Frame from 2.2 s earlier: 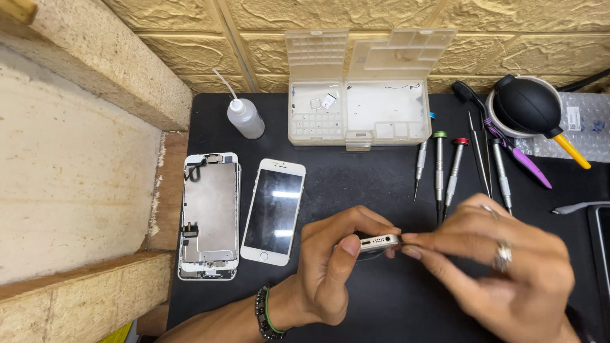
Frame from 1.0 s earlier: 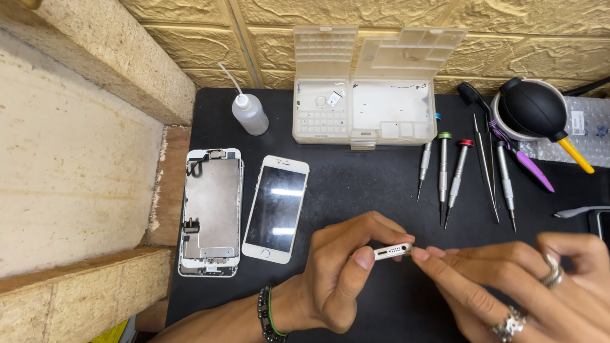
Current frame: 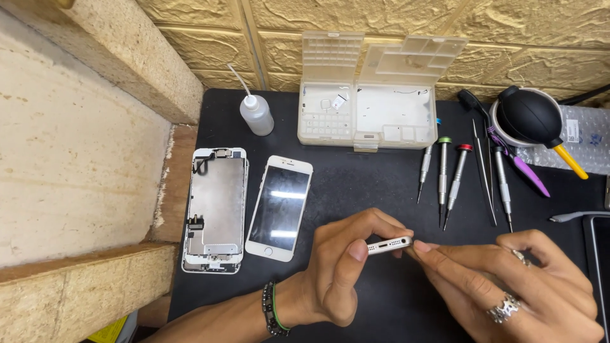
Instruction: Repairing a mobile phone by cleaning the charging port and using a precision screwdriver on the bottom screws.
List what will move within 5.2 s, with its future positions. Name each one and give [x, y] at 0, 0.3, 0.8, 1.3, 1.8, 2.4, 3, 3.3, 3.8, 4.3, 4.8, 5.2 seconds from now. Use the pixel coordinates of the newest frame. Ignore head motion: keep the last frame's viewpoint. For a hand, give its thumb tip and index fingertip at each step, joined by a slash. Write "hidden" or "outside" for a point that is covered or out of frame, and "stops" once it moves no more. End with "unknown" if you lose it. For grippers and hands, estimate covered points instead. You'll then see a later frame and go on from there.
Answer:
small silver and white smartphone: [387, 246] [391, 258] [384, 245] [383, 245] [386, 251] [390, 252] [389, 260] [390, 260] [357, 222] [358, 232] [392, 234] [387, 300]
flat metal pry blade: hidden hidden hidden [420, 248] [415, 258] [420, 256] [426, 254] [446, 236] [469, 214] stops
silver screwdriver with black cap: [503, 190] [503, 190] [503, 190] [503, 190] [503, 190] [503, 190] [503, 190] [503, 190] [503, 190] [562, 232] outside hidden
left hand: [359, 244]/[407, 243] [365, 253]/[409, 253] [353, 241]/[406, 241] [356, 244]/[408, 238] [360, 252]/[407, 244] [363, 248]/[410, 250] [361, 269]/[414, 247] [362, 268]/[417, 243] [334, 203]/[371, 171] [356, 217]/[373, 183] [414, 250]/[432, 226] [410, 313]/[442, 305]
right hand: [420, 237]/[423, 245] [423, 264]/[422, 253] [434, 256]/[418, 235] [423, 246]/[434, 249] [442, 249]/[431, 252] [432, 256]/[423, 247] [436, 249]/[435, 248] [446, 240]/[447, 240] [479, 203]/[474, 188] [520, 199]/[525, 174] [547, 216]/[550, 157] [553, 265]/[583, 172]

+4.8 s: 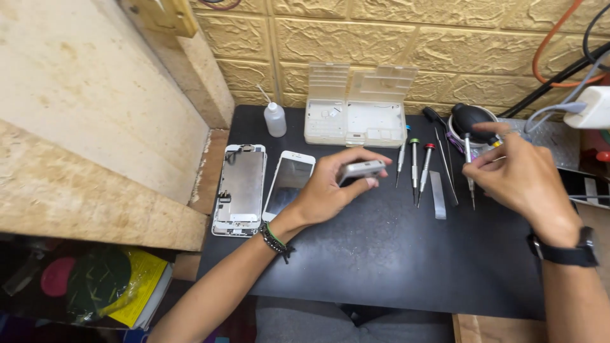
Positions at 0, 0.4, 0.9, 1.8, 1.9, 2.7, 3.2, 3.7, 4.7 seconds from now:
small silver and white smartphone: [362, 171] [356, 200] [331, 231] [329, 232] [329, 233] [331, 232] [331, 230] [333, 230] [329, 227]
silver screwdriver with black cap: [470, 168] [443, 165] [280, 151] [268, 173] [277, 177] [261, 182] [254, 177] [263, 169] [242, 158]
left hand: [377, 181]/[386, 163] [371, 208]/[388, 195] [338, 219]/[348, 207] [323, 223]/[341, 210] [324, 223]/[342, 210] [328, 224]/[343, 211] [326, 223]/[341, 209] [329, 224]/[342, 209] [325, 222]/[338, 204]
right hand: [472, 173]/[470, 135] [448, 167]/[455, 114] [369, 184]/[408, 124] [413, 205]/[375, 221] [412, 208]/[376, 223] [372, 232]/[362, 229] [357, 243]/[364, 218] [359, 233]/[370, 222] [354, 220]/[369, 207]

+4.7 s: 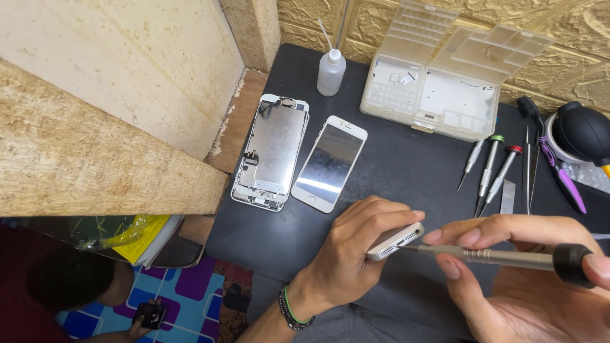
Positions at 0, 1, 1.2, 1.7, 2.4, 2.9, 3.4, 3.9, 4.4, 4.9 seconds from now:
small silver and white smartphone: [395, 241] [394, 239] [393, 238] [390, 236] [363, 231] [370, 241] [376, 242] stops
silver screwdriver with black cap: [498, 257] [497, 258] [497, 258] [489, 251] [519, 218] [497, 197] [488, 251] [479, 251] [474, 245] [465, 238]
left hand: [387, 230]/[418, 218] [387, 231]/[414, 216] [384, 232]/[414, 216] [393, 231]/[410, 211] [385, 228]/[380, 210] [397, 245]/[406, 234] [403, 245]/[415, 224] [403, 245]/[416, 225] [405, 244]/[417, 226] [404, 244]/[412, 223]
right hand: [441, 249]/[474, 241] [443, 252]/[464, 243] [441, 254]/[461, 243] [453, 255]/[478, 226] [473, 211]/[523, 210] [455, 212]/[506, 189] [494, 248]/[448, 233] [554, 246]/[454, 238] [549, 241]/[450, 235] [426, 254]/[477, 227]

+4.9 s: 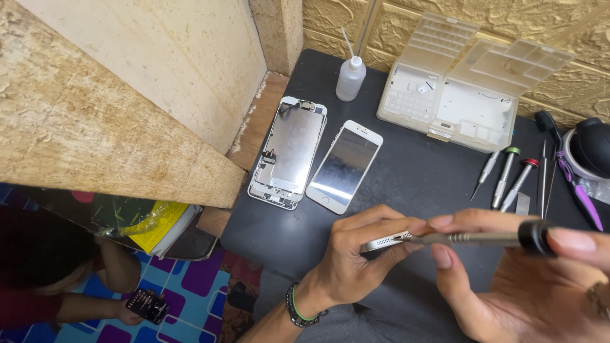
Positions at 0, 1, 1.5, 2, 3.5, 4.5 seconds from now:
silver screwdriver with black cap: [477, 238] [460, 216] [454, 226] [468, 214] [441, 223] [464, 208]
right hand: [436, 253]/[489, 228] [425, 233]/[529, 187] [419, 240]/[514, 199] [435, 234]/[529, 187] [405, 246]/[497, 216] [418, 230]/[525, 176]

